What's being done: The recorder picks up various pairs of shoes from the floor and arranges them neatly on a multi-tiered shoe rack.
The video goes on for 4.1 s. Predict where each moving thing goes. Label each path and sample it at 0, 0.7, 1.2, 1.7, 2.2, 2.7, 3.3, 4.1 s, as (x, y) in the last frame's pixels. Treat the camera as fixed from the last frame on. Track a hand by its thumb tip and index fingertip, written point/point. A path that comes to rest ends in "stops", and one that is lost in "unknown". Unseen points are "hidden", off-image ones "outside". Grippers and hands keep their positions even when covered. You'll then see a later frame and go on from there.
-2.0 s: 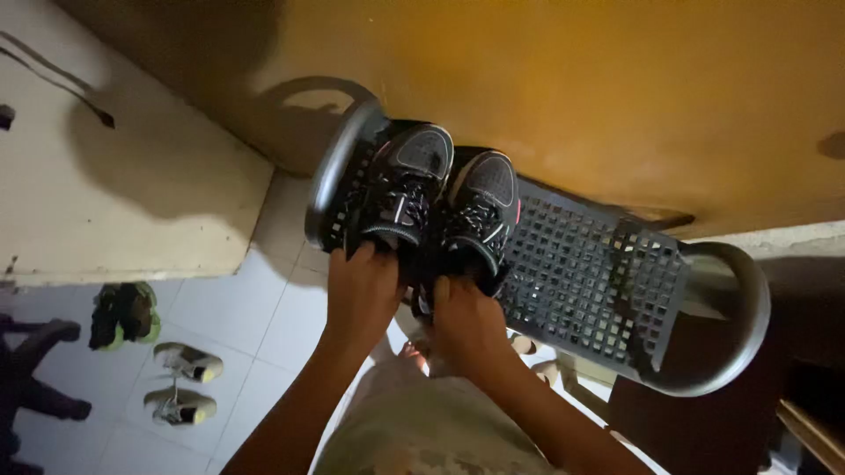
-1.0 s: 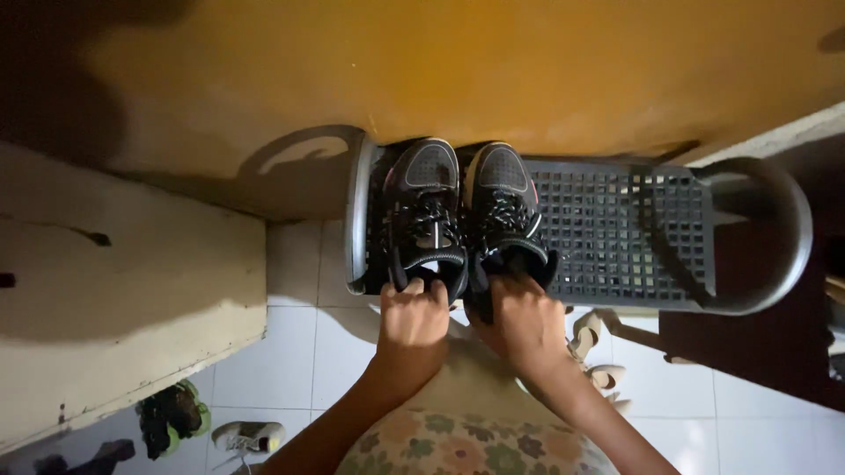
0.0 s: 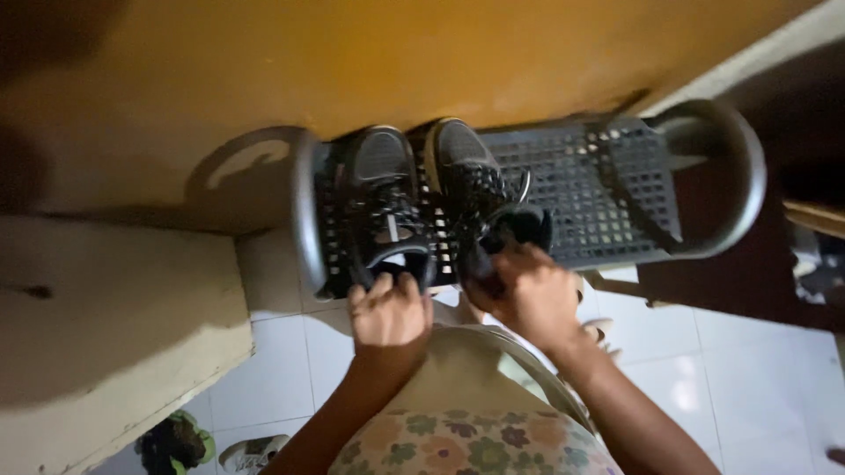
black sneaker: (385, 208) (375, 204) (597, 165) (577, 172) (572, 182) (554, 183) (560, 183) (558, 190)
black sneaker: (482, 201) (661, 174) (681, 177) (668, 185) (656, 193) (635, 187) (638, 175) (634, 184)
left hand: (419, 299)/(401, 281) (406, 289)/(394, 279) (565, 279)/(572, 266) (583, 259)/(588, 243) (577, 264)/(587, 246) (575, 265)/(578, 246) (574, 279)/(580, 256) (565, 274)/(576, 255)
right hand: (481, 297)/(500, 276) (615, 258)/(661, 242) (623, 267)/(668, 249) (626, 266)/(656, 254) (619, 273)/(647, 267) (616, 273)/(638, 248) (616, 261)/(638, 233) (611, 280)/(635, 255)

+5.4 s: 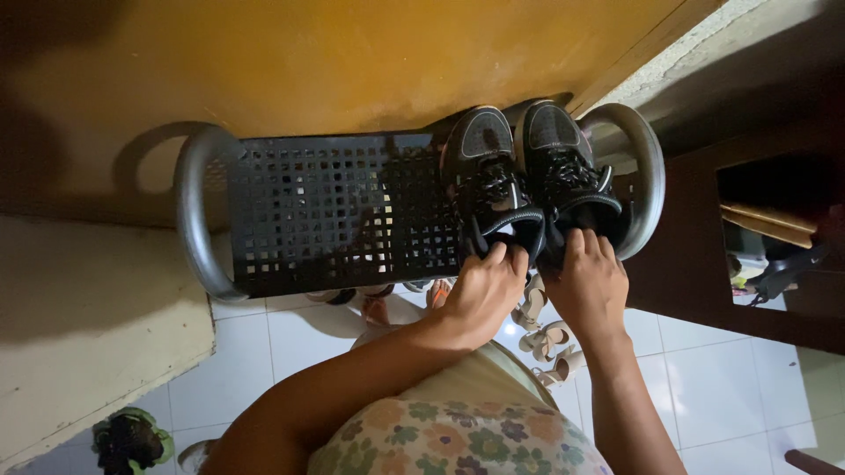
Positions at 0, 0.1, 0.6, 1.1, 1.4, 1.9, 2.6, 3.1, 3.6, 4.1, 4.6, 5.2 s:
black sneaker: (491, 185) (492, 186) (492, 188) (302, 220) (269, 210) (289, 201) (289, 203) (297, 200) (296, 200) (294, 200) (292, 203) (290, 208)
black sneaker: (565, 178) (566, 179) (569, 188) (381, 212) (348, 203) (364, 195) (374, 197) (375, 197) (374, 197) (380, 195) (373, 199) (371, 204)
left hand: (503, 271)/(510, 256) (502, 271)/(511, 255) (495, 282)/(503, 268) (337, 311)/(338, 292) (324, 291)/(318, 275) (351, 278)/(335, 269) (346, 274)/(336, 271) (359, 277)/(342, 266) (358, 279)/(344, 265) (360, 280)/(344, 267) (359, 281)/(345, 270) (350, 291)/(345, 275)
right hand: (553, 273)/(571, 249) (552, 273)/(571, 250) (542, 273)/(564, 259) (403, 294)/(411, 269) (383, 282)/(380, 260) (401, 301)/(399, 258) (407, 300)/(405, 253) (408, 295)/(406, 256) (407, 296)/(405, 260) (408, 307)/(408, 255) (404, 299)/(404, 259) (410, 301)/(404, 263)

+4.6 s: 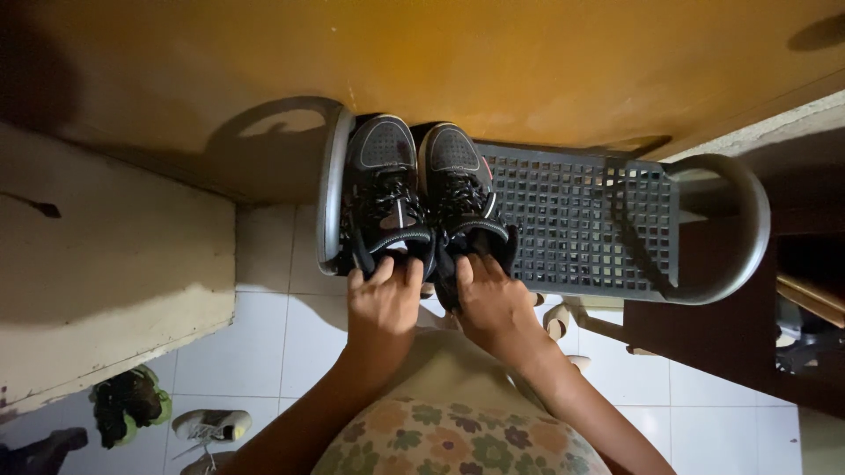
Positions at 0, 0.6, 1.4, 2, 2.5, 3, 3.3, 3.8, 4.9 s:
black sneaker: (388, 195) (387, 200) (601, 227) (608, 223) (619, 234) stops
black sneaker: (462, 202) (462, 206) (671, 249) (671, 243) (692, 243) (655, 243) stops
white and pink sneaker: hidden hidden hidden hidden hidden hidden hidden (395, 282) (366, 171)
white and pink sneaker: hidden hidden hidden hidden hidden hidden hidden (439, 294) (447, 181)
left hand: (428, 279)/(416, 267) (418, 288)/(416, 272) (579, 313)/(594, 293) (592, 300)/(600, 289) (517, 368)/(590, 318) (417, 302)/(413, 299) (414, 273)/(413, 270) (407, 313)/(403, 308) (372, 263)/(383, 237)
right hand: (460, 304)/(466, 264) (468, 307)/(467, 268) (638, 342)/(662, 303) (633, 336)/(660, 304) (632, 323)/(682, 287) (494, 364)/(490, 357) (440, 315)/(438, 295) (434, 332)/(434, 328) (455, 280)/(447, 264)

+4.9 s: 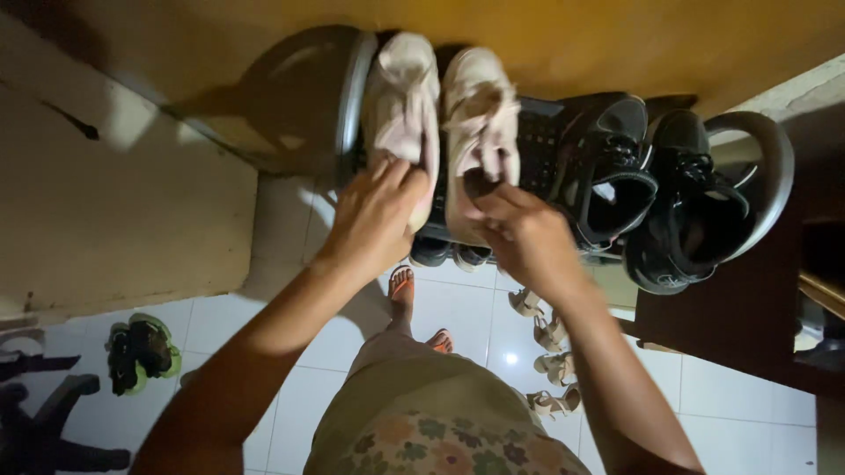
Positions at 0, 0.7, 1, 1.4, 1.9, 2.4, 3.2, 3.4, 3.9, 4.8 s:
black sneaker: (605, 172) (605, 172) (605, 172) (605, 172) (613, 153) (618, 148) (599, 161) (572, 215) (523, 269) (472, 253)
black sneaker: (681, 202) (681, 202) (681, 202) (681, 202) (693, 180) (697, 187) (686, 192) (654, 240) (600, 282) (565, 255)
white and pink sneaker: (401, 125) (410, 143) (411, 141) (422, 148) stops
white and pink sneaker: (481, 139) (475, 162) (477, 160) (489, 152) stops
left hand: (404, 221)/(416, 194) (404, 231)/(409, 209) (411, 229)/(412, 207) (545, 244)/(563, 209) (588, 223)/(591, 228) (593, 246)/(600, 244) (574, 255)/(579, 253) (551, 303)/(554, 299) (510, 343)/(509, 341) (478, 334)/(475, 328)
right hand: (484, 239)/(477, 223) (470, 250)/(464, 229) (472, 247)/(471, 224) (602, 252)/(602, 235) (664, 255)/(693, 226) (627, 272)/(641, 271) (618, 267)/(628, 270) (602, 315)/(612, 323) (571, 357)/(578, 360) (555, 333)/(559, 333)

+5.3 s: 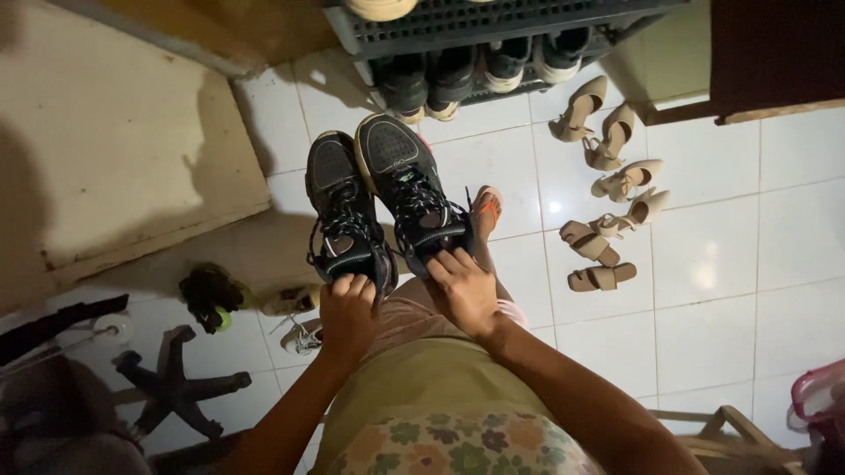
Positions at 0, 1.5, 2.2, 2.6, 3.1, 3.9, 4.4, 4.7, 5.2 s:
black sneaker: (346, 214) (363, 214) (366, 228) (358, 209) (361, 186) (380, 184) (373, 177) (369, 173) (362, 166)
black sneaker: (413, 195) (432, 207) (429, 226) (424, 213) (423, 183) (415, 166) (412, 164) stops
left hand: (384, 299)/(374, 291) (386, 299)/(380, 283) (369, 293)/(373, 286) (372, 269)/(372, 261) (377, 222)/(377, 205) (377, 180)/(377, 169) (377, 174)/(369, 160) (378, 156)/(369, 139) (395, 194)/(396, 187)
right hand: (429, 277)/(430, 269) (442, 287)/(441, 269) (430, 293)/(433, 276) (420, 272)/(426, 259) (407, 220)/(417, 210) (401, 185)/(411, 159) (409, 188)/(413, 169) (409, 161)/(411, 150) (491, 242)/(499, 223)

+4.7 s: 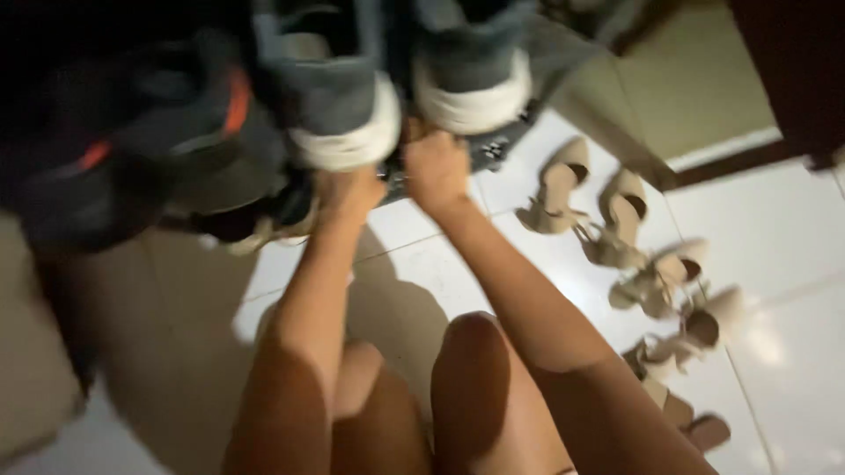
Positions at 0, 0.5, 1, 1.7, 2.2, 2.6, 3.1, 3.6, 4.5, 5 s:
beige pointed heeled shoe: (561, 182) (561, 182) (540, 187) (505, 260) (502, 320) outside hidden (143, 445) hidden outside
beige pointed heeled shoe: (621, 218) (621, 218) (594, 236) (564, 263) (591, 350) outside hidden hidden hidden hidden
left hand: (372, 162)/(356, 139) (404, 210)/(404, 199) (528, 235)/(535, 212) (522, 315)/(514, 314) (511, 408)/(526, 398) outside unknown
right hand: (417, 158)/(418, 143) (540, 253)/(548, 226) (570, 281)/(573, 271) (556, 317)/(549, 313) (569, 427)/(558, 419) outside unknown

